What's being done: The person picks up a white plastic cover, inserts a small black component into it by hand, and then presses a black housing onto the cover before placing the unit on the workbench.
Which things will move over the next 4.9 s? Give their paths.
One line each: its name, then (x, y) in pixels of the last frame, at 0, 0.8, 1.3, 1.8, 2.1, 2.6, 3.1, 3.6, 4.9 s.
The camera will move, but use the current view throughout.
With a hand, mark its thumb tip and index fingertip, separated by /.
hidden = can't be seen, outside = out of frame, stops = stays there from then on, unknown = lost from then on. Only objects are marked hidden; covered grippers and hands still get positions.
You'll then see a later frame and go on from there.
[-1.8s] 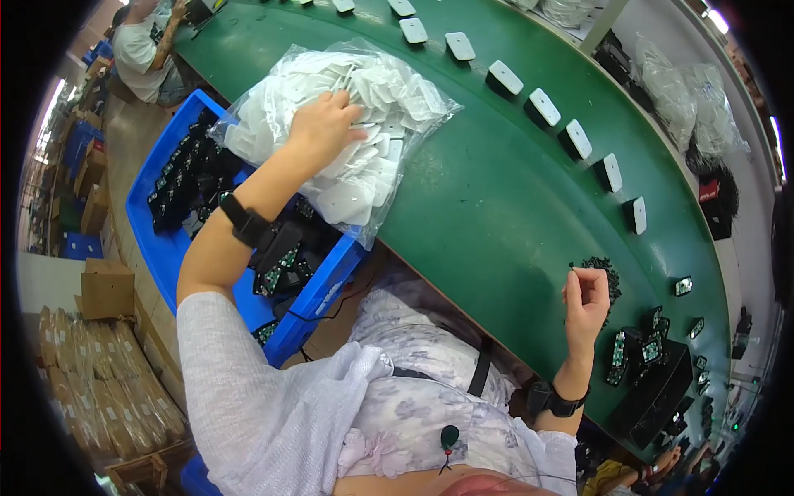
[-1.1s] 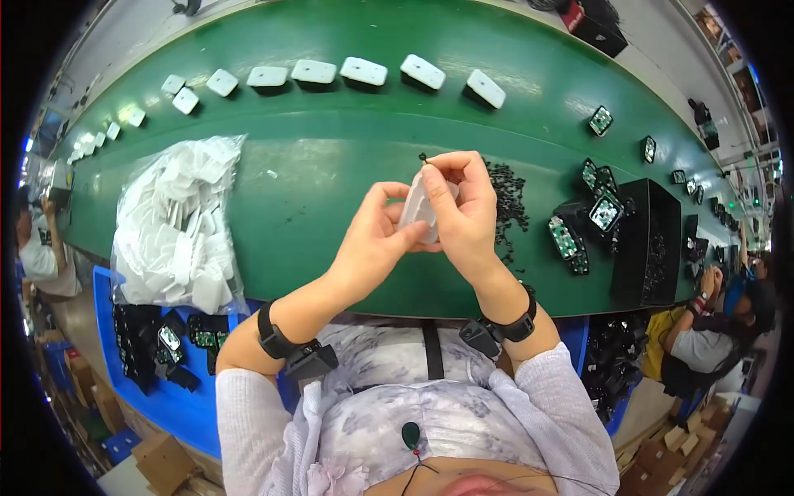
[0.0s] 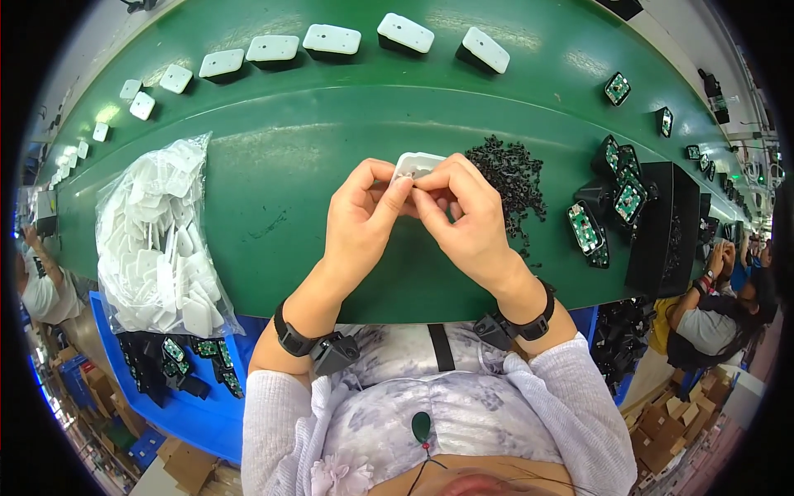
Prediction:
white plastic cover: (418, 167) (418, 162) (415, 172) (404, 231) (385, 246) (352, 228) (376, 251) hidden (470, 167)
small black component: (409, 174) (411, 171) (407, 182) (396, 238) (382, 242) (351, 224) (376, 253) hidden hidden
black housing with circuit board: (584, 229) (584, 229) (584, 229) (584, 229) (584, 229) (565, 231) (438, 269) (376, 256) (454, 134)
left hand: (406, 179)/(407, 176) (405, 182)/(404, 171) (404, 188)/(401, 185) (385, 239)/(390, 234) (363, 223)/(378, 220) (364, 246)/(341, 205) (359, 268)/(360, 233) (334, 270)/(356, 243) (308, 216)/(281, 193)
right hand: (419, 192)/(427, 190) (422, 179)/(429, 175) (420, 184)/(430, 179) (408, 250)/(426, 249) (441, 275)/(455, 252) (565, 240)/(579, 213) (455, 290)/(441, 265) (394, 267)/(372, 247) (466, 162)/(462, 108)

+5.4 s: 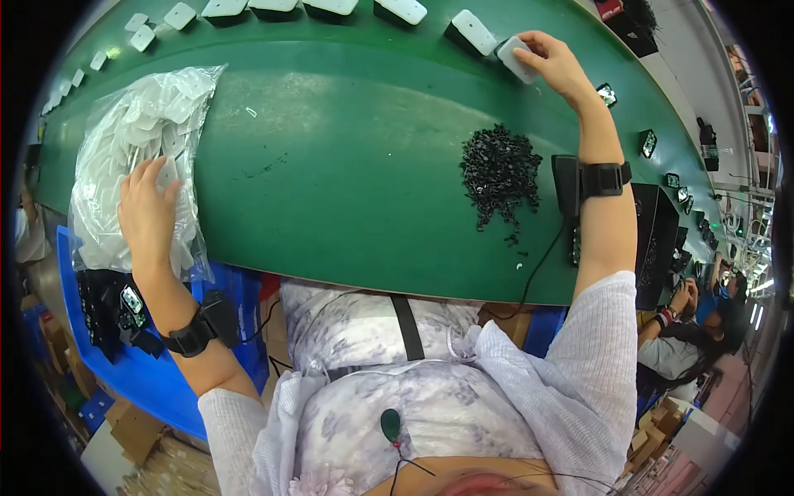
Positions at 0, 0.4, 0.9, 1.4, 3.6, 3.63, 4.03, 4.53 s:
black housing with circuit board: (506, 61) (517, 64) (489, 58) stops
white plastic cover: hidden hidden hidden (291, 156) (410, 222) (410, 222) (409, 244) (355, 188)
small black component: hidden hidden hidden hidden (400, 232) (399, 232) (372, 206) (343, 179)
left hand: (169, 181)/(161, 159) (161, 181)/(153, 182) (164, 166)/(151, 165) (265, 161)/(270, 156) (397, 239)/(397, 231) (395, 239)/(396, 231) (393, 253)/(395, 246) (327, 160)/(336, 159)
right hand: (514, 51)/(513, 42) (522, 51)/(521, 42) (527, 104)/(514, 92) (490, 139)/(490, 129) (411, 236)/(415, 234) (410, 236)/(414, 233) (410, 253)/(429, 245) (551, 99)/(567, 90)

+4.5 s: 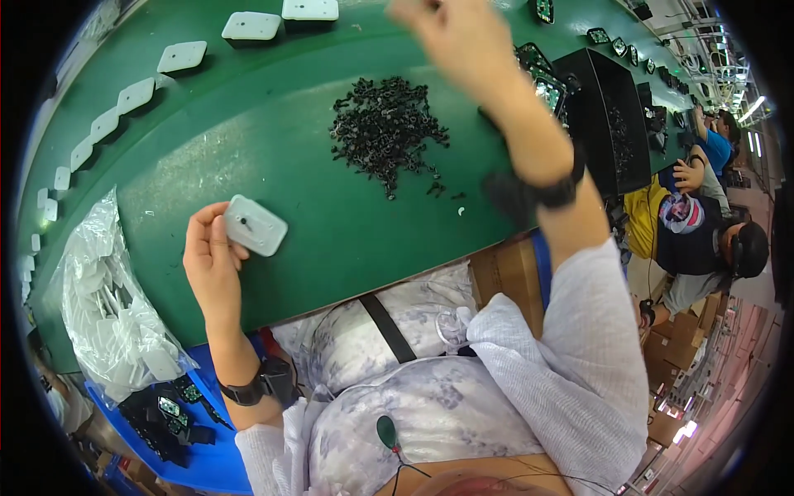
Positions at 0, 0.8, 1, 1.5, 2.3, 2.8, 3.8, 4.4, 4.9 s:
white plastic cover: (256, 226) (262, 229) (256, 235) (259, 245) (261, 238) (261, 234) hidden (267, 210) (269, 231)
small black component: (244, 222) (269, 222) (266, 225) hidden hidden (272, 222) hidden hidden hidden
black housing with circuit board: hidden (254, 181) (245, 190) (240, 234) (247, 261) (253, 211) (243, 233) (229, 216) (264, 249)
left hand: (220, 216)/(231, 207) (259, 254)/(238, 217) (253, 257)/(231, 222) (238, 258)/(217, 224) (271, 253)/(247, 217) (267, 254)/(222, 223) (257, 248)/(233, 219) (265, 239)/(270, 220) (264, 254)/(247, 227)
right hand: (394, 23)/(415, 2) (295, 166)/(262, 135) (294, 181)/(255, 157) (285, 217)/(245, 195) (290, 223)/(257, 221) (289, 207)/(269, 169) (271, 220)/(241, 195) (254, 212)/(243, 165) (279, 246)/(254, 216)

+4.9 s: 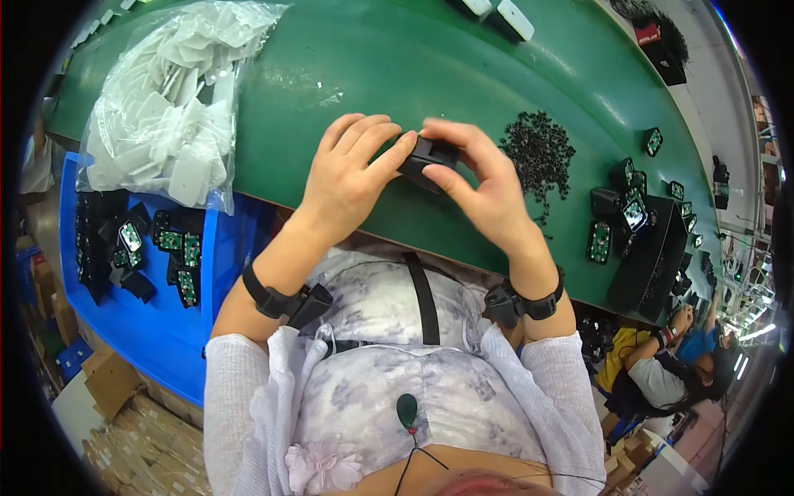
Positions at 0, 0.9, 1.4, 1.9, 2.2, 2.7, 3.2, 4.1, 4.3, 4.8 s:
white plastic cover: (449, 152) (419, 177) (420, 189) (420, 189) (419, 176) (416, 176) (416, 178) (416, 178) (416, 179) hidden
black housing with circuit board: (427, 161) (473, 154) (431, 144) (473, 100) (442, 103) (442, 103) (442, 103) (458, 150) (461, 154) (408, 177)
left hand: (391, 168)/(410, 136) (423, 188)/(425, 130) (431, 148)/(422, 103) (411, 154)/(409, 103) (395, 193)/(409, 153) (397, 193)/(411, 157) (398, 195)/(413, 158) (397, 196)/(407, 149) (397, 197)/(408, 149) (378, 189)/(404, 138)
right hand: (432, 169)/(431, 132) (513, 151)/(488, 131) (478, 141)/(442, 131) (471, 119)/(482, 82) (455, 128)/(462, 88) (438, 187)/(431, 177) (441, 186)/(442, 180) (466, 174)/(469, 136) (472, 178)/(476, 140) (435, 197)/(420, 160)

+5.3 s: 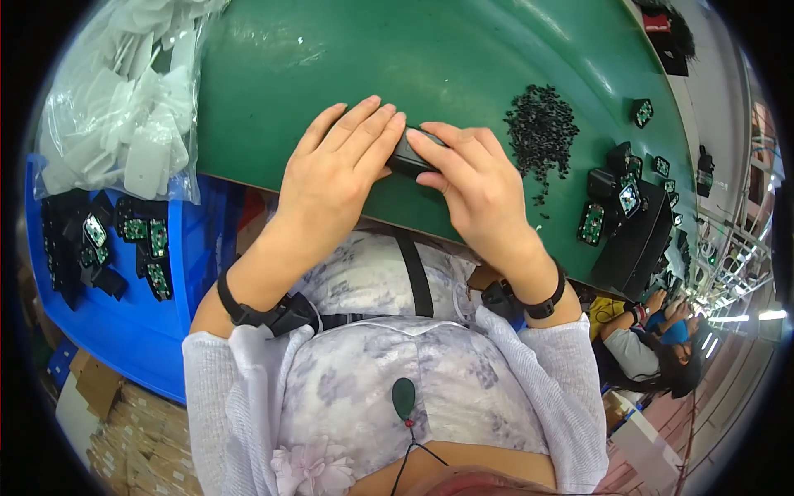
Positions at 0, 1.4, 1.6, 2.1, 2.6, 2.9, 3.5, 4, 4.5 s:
white plastic cover: hidden (550, 27) (547, 17) outside outside stops
black housing with circuit board: (413, 151) (578, 1) outside outside (587, 20) stops
white plastic cover: hidden hidden hidden hidden hidden outside (557, 94) (556, 122) (541, 146)
left hand: (379, 163)/(404, 122) (453, 72)/(453, 53) (352, 38)/(355, 16) (165, 37)/(131, 64) (104, 39)/(97, 52) outside (532, 89)/(560, 94) (535, 120)/(546, 121) (518, 159)/(518, 147)
right hand: (435, 168)/(423, 132) (554, 19)/outside (551, 4)/outside outside (527, 111)/(538, 92) (504, 104)/(503, 99) (552, 125)/(548, 128) (564, 140)/(550, 140) (555, 175)/(559, 175)

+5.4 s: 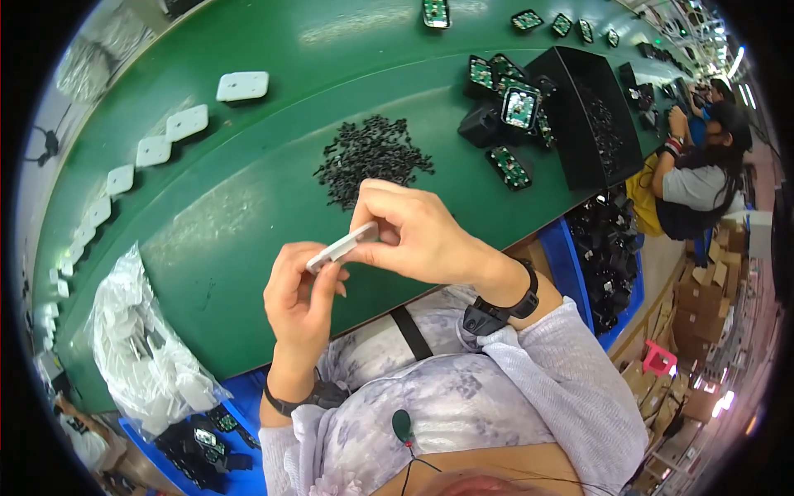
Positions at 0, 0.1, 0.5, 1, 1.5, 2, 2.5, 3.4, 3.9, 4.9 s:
white plastic cover: (342, 247) (347, 240) (268, 248) (289, 225) (289, 262) (288, 244) (287, 226) (286, 231) (286, 282) (256, 111)
small black component: (339, 249) (339, 251) (261, 245) (287, 222) hidden hidden hidden hidden hidden hidden
black housing with circuit board: (509, 167) (509, 167) (507, 168) (496, 189) (297, 237) (302, 241) (305, 241) (271, 214) (272, 256) (236, 94)
left hand: (333, 262)/(333, 253) (326, 257)/(330, 237) (242, 231)/(248, 221) (289, 250)/(259, 220) (270, 271)/(261, 234) (272, 274)/(278, 240) (280, 276)/(284, 245) (276, 239)/(258, 224) (279, 282)/(259, 261) (182, 261)/(159, 248)
right hand: (351, 250)/(363, 227) (354, 250)/(367, 231) (519, 181)/(533, 161) (508, 208)/(515, 184) (325, 244)/(290, 223) (331, 246)/(294, 226) (335, 244)/(295, 229) (276, 233)/(257, 194) (282, 268)/(264, 241) (243, 126)/(237, 72)

